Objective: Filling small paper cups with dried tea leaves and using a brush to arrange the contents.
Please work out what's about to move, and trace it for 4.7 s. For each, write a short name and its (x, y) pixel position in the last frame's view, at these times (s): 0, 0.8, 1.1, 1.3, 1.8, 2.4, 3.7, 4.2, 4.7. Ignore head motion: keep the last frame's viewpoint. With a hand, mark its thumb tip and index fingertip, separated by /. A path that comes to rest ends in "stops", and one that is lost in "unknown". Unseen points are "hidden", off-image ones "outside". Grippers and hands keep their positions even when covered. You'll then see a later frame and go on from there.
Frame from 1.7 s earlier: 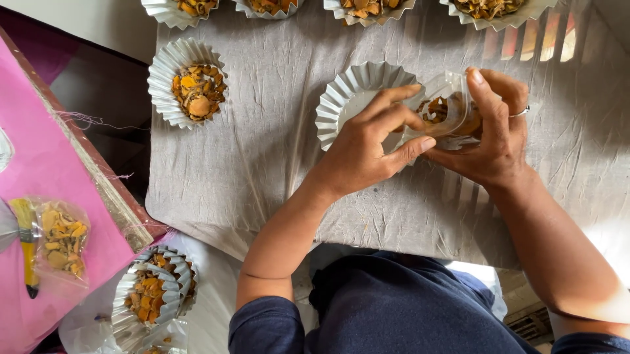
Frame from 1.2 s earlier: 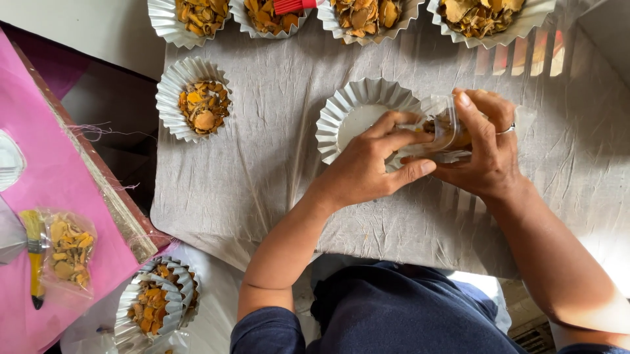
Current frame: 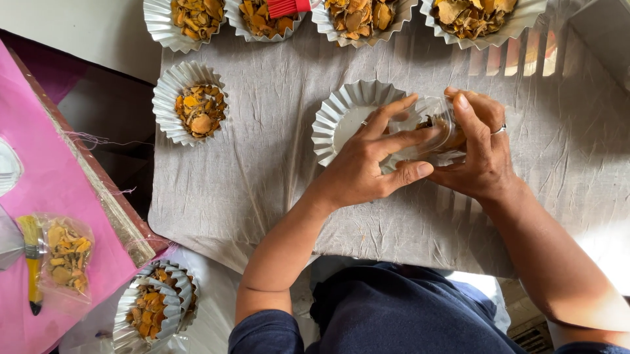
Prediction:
clear plastic bag of dried slices: (440, 130) (433, 136) (442, 131) (444, 131) (445, 130) (442, 182) hidden hidden hidden
large fluted metal cup: (364, 128) (364, 128) (364, 128) (364, 128) (364, 128) (364, 128) (364, 128) (375, 131) (483, 109)
left hand: (425, 172)/(434, 132) (430, 170)/(430, 145) (428, 165)/(410, 128) (435, 175)/(427, 136) (427, 166)/(414, 130) (412, 165)/(418, 162) (408, 141)/(418, 126) (350, 93)/(346, 79) (368, 106)/(364, 76)
right hand: (404, 165)/(458, 102) (402, 163)/(438, 114) (409, 149)/(470, 100) (404, 159)/(471, 105) (409, 150)/(473, 105) (452, 152)/(435, 148) unknown

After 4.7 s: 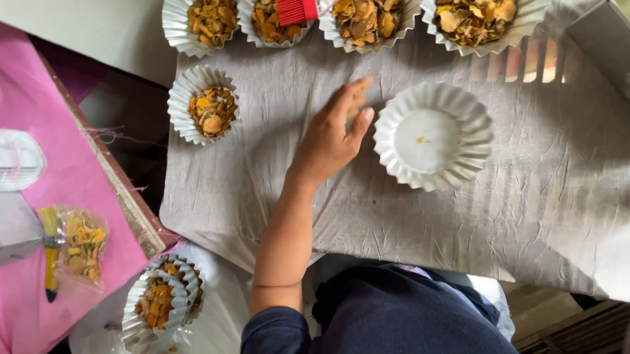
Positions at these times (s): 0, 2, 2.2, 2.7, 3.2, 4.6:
red silicone brush with clear handle: (321, 5) hidden (269, 42) (281, 55) (366, 80) (302, 103)
left hand: (368, 110)/(365, 82) outside (300, 57)/(304, 44) (315, 75)/(321, 77) (357, 95)/(354, 92) (347, 94)/(341, 81)

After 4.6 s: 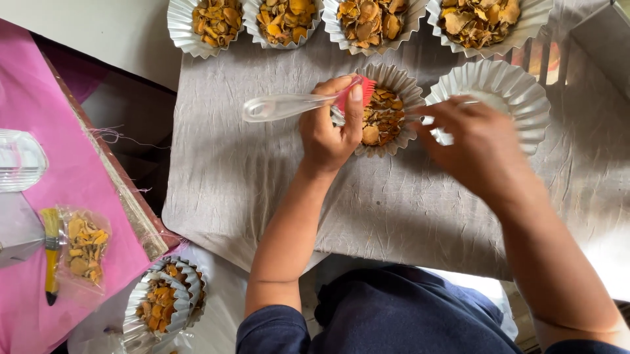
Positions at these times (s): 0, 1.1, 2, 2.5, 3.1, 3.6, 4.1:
red silicone brush with clear handle: (313, 101) (305, 94) (291, 84) (312, 109) (297, 102) (291, 99) (298, 102)
round tan dried slice: (370, 135) (402, 106) (478, 106) stops
left hand: (356, 93)/(350, 80) (352, 91)/(350, 81) (339, 83)/(329, 74) (367, 100)/(359, 91) (352, 99)/(349, 88) (343, 92)/(334, 81) (358, 105)/(349, 93)
right hand: (414, 126)/(410, 112) (422, 107)/(409, 97) (373, 105)/(373, 102) (394, 99)/(395, 97) (488, 116)/(491, 103) (378, 126)/(383, 126) (396, 114)/(395, 110)

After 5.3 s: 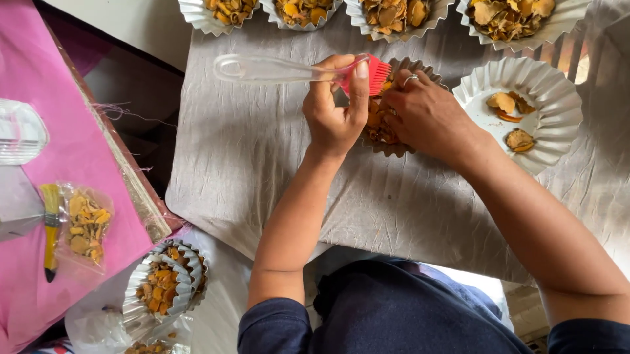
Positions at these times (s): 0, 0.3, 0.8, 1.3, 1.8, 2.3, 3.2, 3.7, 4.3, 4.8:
red silicone brush with clear handle: (305, 73) (308, 74) (331, 70) (292, 67) (285, 74) (314, 75) (300, 67) (304, 66) stops
left hand: (363, 72)/(351, 60) (364, 73)/(354, 61) (383, 82)/(384, 75) (351, 68)/(339, 58) (349, 74)/(340, 63) (367, 76)/(360, 64) (360, 75)/(353, 65) (363, 74)/(353, 60) (361, 71)/(349, 58) (367, 76)/(356, 65)
right hand: (385, 116)/(387, 108) (391, 115)/(391, 112) (463, 103)/(464, 98) (383, 101)/(395, 94) (388, 96)/(391, 89) (510, 128)/(516, 122) (396, 102)/(389, 96) (506, 120)/(506, 109) (374, 115)/(380, 101) (400, 102)/(397, 91)

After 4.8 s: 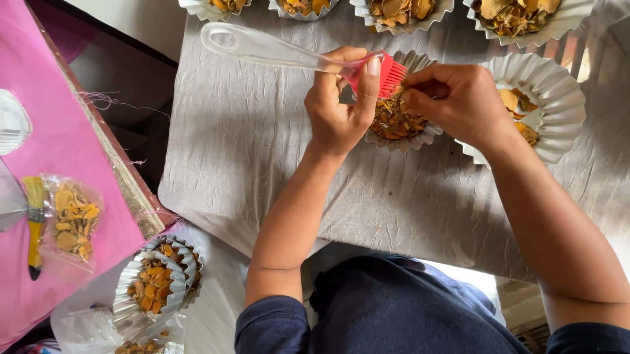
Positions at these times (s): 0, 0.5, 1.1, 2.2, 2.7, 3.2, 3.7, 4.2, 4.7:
red silicone brush with clear handle: (310, 61) (306, 53) (307, 50) (304, 56) (321, 62) (301, 53) (311, 53) (296, 66) (340, 57)
left hand: (375, 68)/(364, 57) (364, 60)/(359, 53) (368, 60)/(356, 49) (364, 66)/(358, 54) (382, 71)/(372, 57) (366, 66)/(357, 55) (369, 63)/(358, 49) (375, 77)/(351, 65) (394, 73)/(385, 60)
right hand: (405, 97)/(401, 86) (420, 84)/(416, 75) (511, 113)/(514, 93) (417, 80)/(417, 76) (412, 98)/(412, 91) (488, 88)/(489, 84) (396, 120)/(396, 94) (411, 100)/(408, 86) (424, 94)/(418, 80)

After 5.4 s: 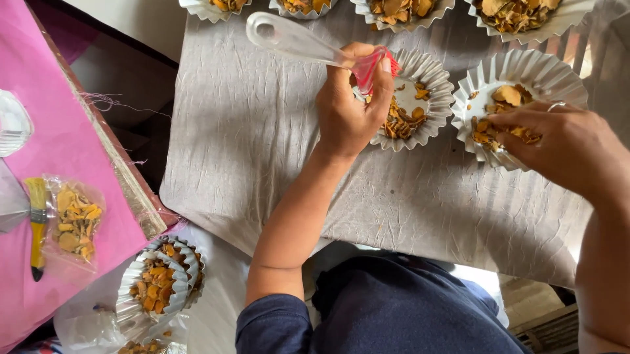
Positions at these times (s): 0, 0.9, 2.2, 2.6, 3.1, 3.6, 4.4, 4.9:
red silicone brush with clear handle: (328, 54) (329, 89) (321, 92) (323, 89) (324, 88) (326, 87) (320, 85) (316, 77)
left hand: (381, 65)/(369, 53) (386, 64)/(369, 61) (386, 71)/(367, 57) (387, 69)/(372, 53) (387, 69)/(372, 52) (393, 73)/(378, 59) (384, 67)/(369, 51) (379, 60)/(367, 47)
right hand: (497, 135)/(489, 121) (386, 125)/(389, 104) (486, 93)/(486, 81) (471, 105)/(472, 92) (416, 101)/(416, 112) (428, 83)/(431, 77) (415, 119)/(416, 93) (396, 104)/(392, 100)

